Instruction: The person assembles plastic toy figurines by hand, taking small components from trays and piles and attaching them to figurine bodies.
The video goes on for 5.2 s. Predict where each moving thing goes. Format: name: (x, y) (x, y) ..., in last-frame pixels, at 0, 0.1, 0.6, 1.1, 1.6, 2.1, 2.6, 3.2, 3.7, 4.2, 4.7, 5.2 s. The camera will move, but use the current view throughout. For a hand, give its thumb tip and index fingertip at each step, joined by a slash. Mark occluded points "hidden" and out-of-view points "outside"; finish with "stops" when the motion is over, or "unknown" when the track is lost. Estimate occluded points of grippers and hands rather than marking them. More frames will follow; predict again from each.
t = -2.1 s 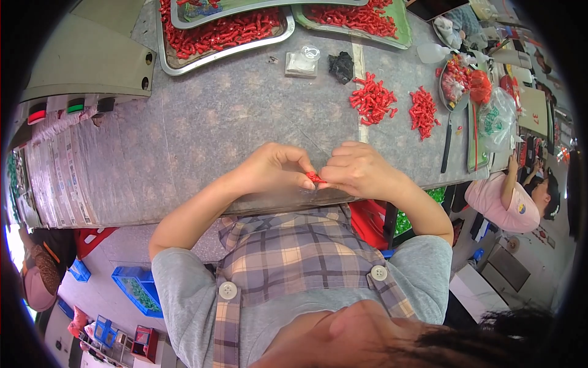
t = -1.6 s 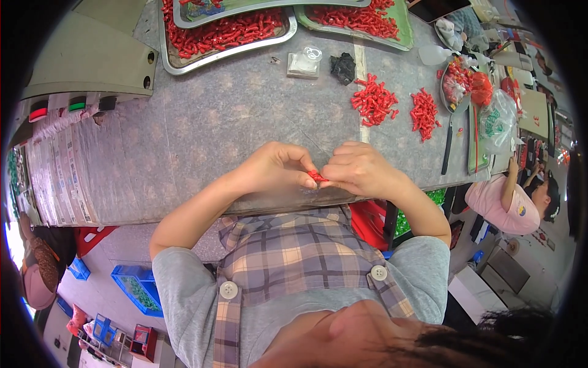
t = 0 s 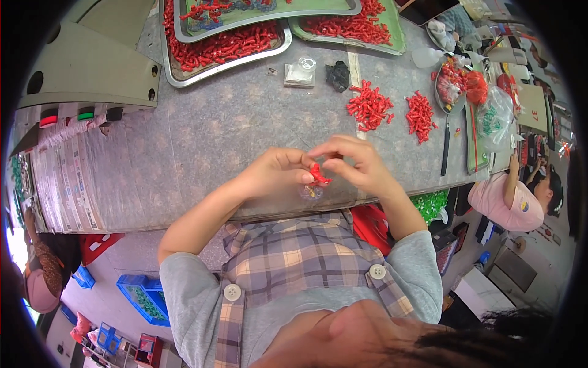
red toy figurine with blue base: (315, 177) (314, 176) (318, 158) (294, 135) (300, 146) (289, 142) (283, 127) (285, 127) (283, 123) (284, 122) (286, 127) (290, 141)
small red toy arm: hidden hidden hidden hidden (329, 141) (320, 150) (330, 77) (324, 70) (319, 64) (314, 61) (305, 121) (311, 140)
left hand: (311, 179)/(320, 173) (312, 173)/(326, 169) (319, 166)/(325, 160) (298, 140)/(303, 133) (314, 157)/(320, 156) (306, 147)/(306, 152) (294, 130)/(302, 130) (284, 120)/(292, 125) (282, 118)/(292, 121) (282, 121)/(289, 116) (287, 130)/(283, 116) (296, 146)/(290, 130)
right hand: (324, 169)/(322, 157) (319, 164)/(313, 159) (336, 147)/(335, 145) (410, 131)/(414, 131) (333, 143)/(335, 133) (316, 161)/(316, 144) (336, 90)/(335, 79) (333, 78)/(320, 65) (324, 69)/(324, 61) (323, 70)/(317, 60) (307, 126)/(306, 113) (307, 144)/(304, 132)

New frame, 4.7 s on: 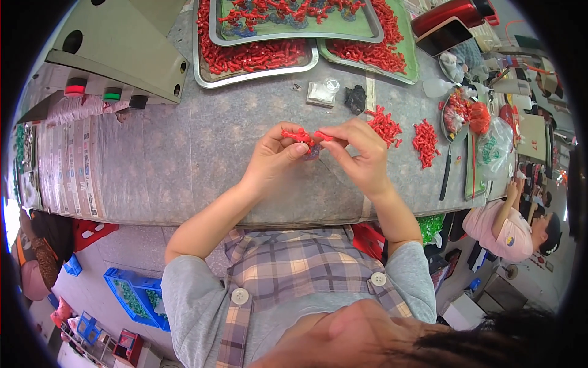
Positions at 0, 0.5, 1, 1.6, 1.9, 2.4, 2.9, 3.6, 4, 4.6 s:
red toy figurine with blue base: (303, 141) (306, 154) (317, 172) (319, 190) (320, 193) (321, 191) (319, 190) (318, 201) stops
small red toy arm: (322, 137) (326, 156) (331, 176) (330, 195) (330, 198) (333, 196) (331, 196) (329, 206) hidden hidden
left hand: (304, 144)/(301, 131) (310, 160)/(307, 145) (318, 181)/(318, 164) (319, 194)/(323, 180) (321, 200)/(323, 185) (323, 201)/(320, 188) (319, 200)/(318, 187) (321, 205)/(321, 193) (319, 205)/(321, 195) unknown
right hand: (324, 142)/(324, 130) (322, 159)/(321, 147) (325, 185)/(337, 171) (327, 205)/(340, 191) (328, 206)/(342, 195) (329, 208)/(342, 196) (328, 207)/(341, 196) (326, 215)/(339, 203) stops

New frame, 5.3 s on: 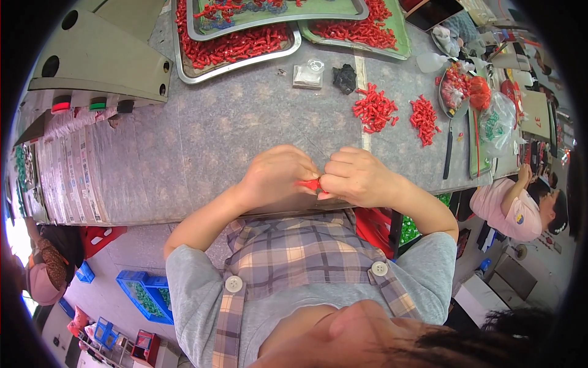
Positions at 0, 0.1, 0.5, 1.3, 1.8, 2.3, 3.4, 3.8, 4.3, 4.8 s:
red toy figurine with blue base: (311, 185) (309, 184) (309, 184) (308, 175) (307, 164) (307, 155) hidden hidden hidden hidden
small red toy arm: hidden hidden hidden (320, 181) (318, 166) (319, 151) hidden hidden hidden hidden
left hand: (315, 191)/(313, 177) (314, 189)/(311, 175) (312, 187)/(311, 175) (311, 184)/(309, 171) (310, 171)/(306, 163) (305, 154)/(309, 151) (70, 99)/(66, 98) (113, 48)/(110, 37) (104, 70)/(106, 54) (89, 81)/(92, 65)
right hand: (322, 199)/(335, 186) (321, 197)/(334, 184) (321, 197)/(334, 184) (316, 193)/(331, 179) (312, 180)/(324, 169) (334, 149)/(329, 159) (337, 134)/(342, 142) (327, 146)/(334, 150) (318, 152)/(326, 152) (315, 150)/(323, 151)

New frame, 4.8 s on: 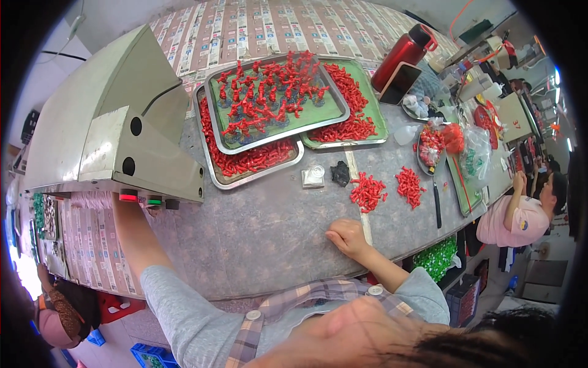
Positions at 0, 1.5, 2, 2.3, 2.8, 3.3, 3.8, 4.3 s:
red toy figurine with blue base: hidden (197, 249) (329, 225) (317, 231) (314, 218) (312, 224) (303, 212) (301, 210)
red toy figurine with blue base: hidden (193, 256) (329, 239) stops
small red toy arm: hidden hidden hidden (351, 194) (343, 218) (330, 229) (331, 172) hidden
left hand: (125, 166)/(126, 151) (188, 222)/(196, 218) (322, 212)/(327, 203) (313, 232)/(319, 213) (316, 229)/(316, 220) (323, 231)/(324, 231) (312, 214)/(316, 214) (297, 202)/(309, 197)
right hand: (326, 234)/(332, 233) (331, 228)/(338, 229) (356, 178)/(357, 173) (356, 197)/(352, 189) (340, 222)/(341, 214) (329, 235)/(331, 227) (336, 176)/(337, 170) (326, 169)/(324, 166)

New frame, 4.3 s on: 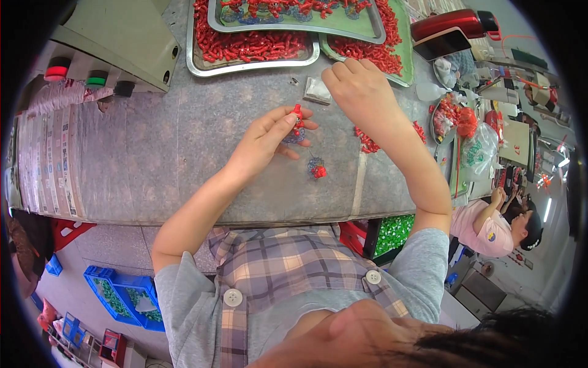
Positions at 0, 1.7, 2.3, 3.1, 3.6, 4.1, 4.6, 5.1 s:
red toy figurine with blue base: (296, 124) (306, 133) (312, 149) (311, 178) (308, 193) (308, 197) stops
small red toy arm: hidden (321, 126) (324, 153) (320, 182) (317, 197) (318, 200) (321, 200) (316, 204)
left hand: (295, 112)/(308, 112) (301, 123)/(311, 126) (308, 155)/(314, 144) (309, 187)/(319, 171) (304, 202)/(316, 185) (303, 203)/(309, 193) (305, 202)/(308, 194) (304, 207)/(309, 197)
right hand: (340, 86)/(339, 81) (325, 129)/(325, 122) (322, 158)/(334, 152) (327, 181)/(337, 178) (322, 202)/(333, 196) (322, 207)/(334, 200) stops

